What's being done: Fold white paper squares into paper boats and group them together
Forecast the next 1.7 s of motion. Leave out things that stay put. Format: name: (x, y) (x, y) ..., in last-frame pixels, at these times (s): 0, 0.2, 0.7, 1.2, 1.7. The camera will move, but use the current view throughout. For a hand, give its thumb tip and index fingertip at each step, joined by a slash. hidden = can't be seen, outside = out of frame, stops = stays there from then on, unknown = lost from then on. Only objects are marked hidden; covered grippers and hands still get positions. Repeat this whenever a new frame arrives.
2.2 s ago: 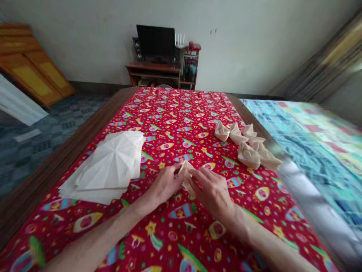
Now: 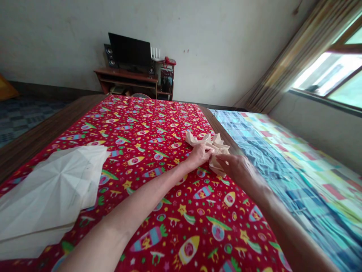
right hand: (220, 160)/(218, 162) (219, 159)/(220, 166) (214, 167)/(209, 165) (214, 165)/(212, 167) (219, 160)/(220, 165)

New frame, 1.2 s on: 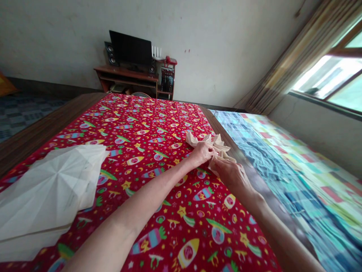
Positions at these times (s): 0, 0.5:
right hand: (215, 166)/(212, 168) (219, 162)/(220, 166)

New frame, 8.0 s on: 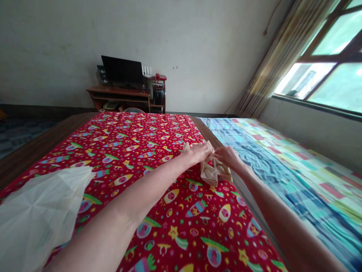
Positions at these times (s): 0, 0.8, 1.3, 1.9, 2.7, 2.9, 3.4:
left hand: (212, 157)/(211, 154) (203, 157)/(206, 159) (203, 155)/(204, 158) (143, 159)/(148, 161) (167, 180)/(173, 178) stops
right hand: (213, 154)/(215, 156) (215, 156)/(216, 158) (216, 155)/(216, 156) (214, 164)/(217, 172) (199, 158)/(197, 155) (198, 157)/(198, 158) (192, 158)/(195, 163)

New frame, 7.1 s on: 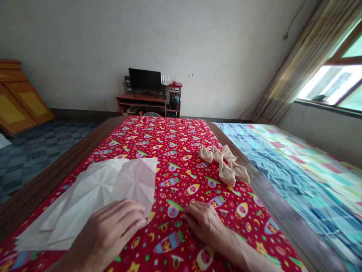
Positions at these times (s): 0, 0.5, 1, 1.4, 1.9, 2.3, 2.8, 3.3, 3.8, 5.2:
creased white paper square: (134, 185) (171, 196) (171, 205) (171, 207) (172, 201) (171, 200) (171, 199) (171, 199) (171, 199) (175, 201)
left hand: (140, 220)/(144, 225) (187, 239)/(187, 227) (154, 224)/(169, 206) (159, 226)/(164, 227) (157, 203)/(151, 213) (156, 204)/(151, 209) (175, 218)/(182, 202) (176, 223)/(184, 205) (177, 227)/(183, 207) (171, 210)/(173, 191)
right hand: (186, 215)/(185, 216) (186, 218)/(176, 214) (191, 221)/(179, 218) (196, 220)/(188, 223) (188, 199)/(193, 207) (189, 197)/(192, 203) (188, 197)/(192, 204) (189, 196)/(192, 203) (189, 197)/(192, 202) (182, 205)/(179, 189)

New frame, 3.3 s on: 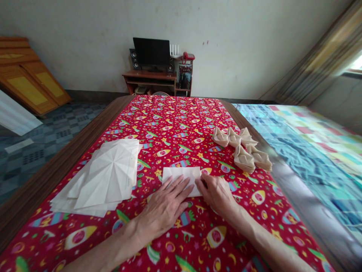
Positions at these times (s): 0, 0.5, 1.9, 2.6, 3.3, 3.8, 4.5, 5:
creased white paper square: (182, 181) (182, 181) (186, 182) (183, 180) (179, 182) (183, 191) (184, 183) (184, 183)
left hand: (187, 203)/(195, 188) (188, 207)/(194, 189) (182, 191)/(184, 173) (165, 179)/(173, 173) (164, 188)/(177, 179) (173, 205)/(178, 200) (170, 184)/(172, 167) (171, 185)/(176, 175)
right hand: (200, 179)/(203, 186) (200, 180)/(203, 185) (193, 188)/(190, 171) (185, 199)/(175, 192) (192, 184)/(184, 181) (202, 201)/(195, 201) (195, 186)/(202, 197) (194, 185)/(201, 195)

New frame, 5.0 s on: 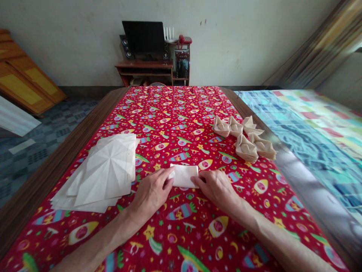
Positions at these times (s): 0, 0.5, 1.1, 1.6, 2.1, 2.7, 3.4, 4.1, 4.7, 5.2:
creased white paper square: (184, 176) (185, 175) (185, 175) (184, 176) (184, 176) (183, 176) (189, 170) stops
left hand: (171, 178)/(176, 168) (177, 189)/(193, 178) (188, 200)/(194, 182) (177, 201)/(185, 185) (181, 202)/(187, 185) (166, 196)/(174, 186) (179, 186)/(189, 175) (181, 190)/(178, 197) (179, 185)/(176, 192) (178, 186)/(175, 192)
right hand: (194, 177)/(202, 187) (194, 176)/(202, 185) (198, 193)/(191, 183) (199, 210)/(192, 187) (197, 204)/(191, 188) (195, 185)/(201, 183) (195, 181)/(196, 185) (198, 188)/(198, 192) (201, 208)/(191, 199) (203, 204)/(193, 190)

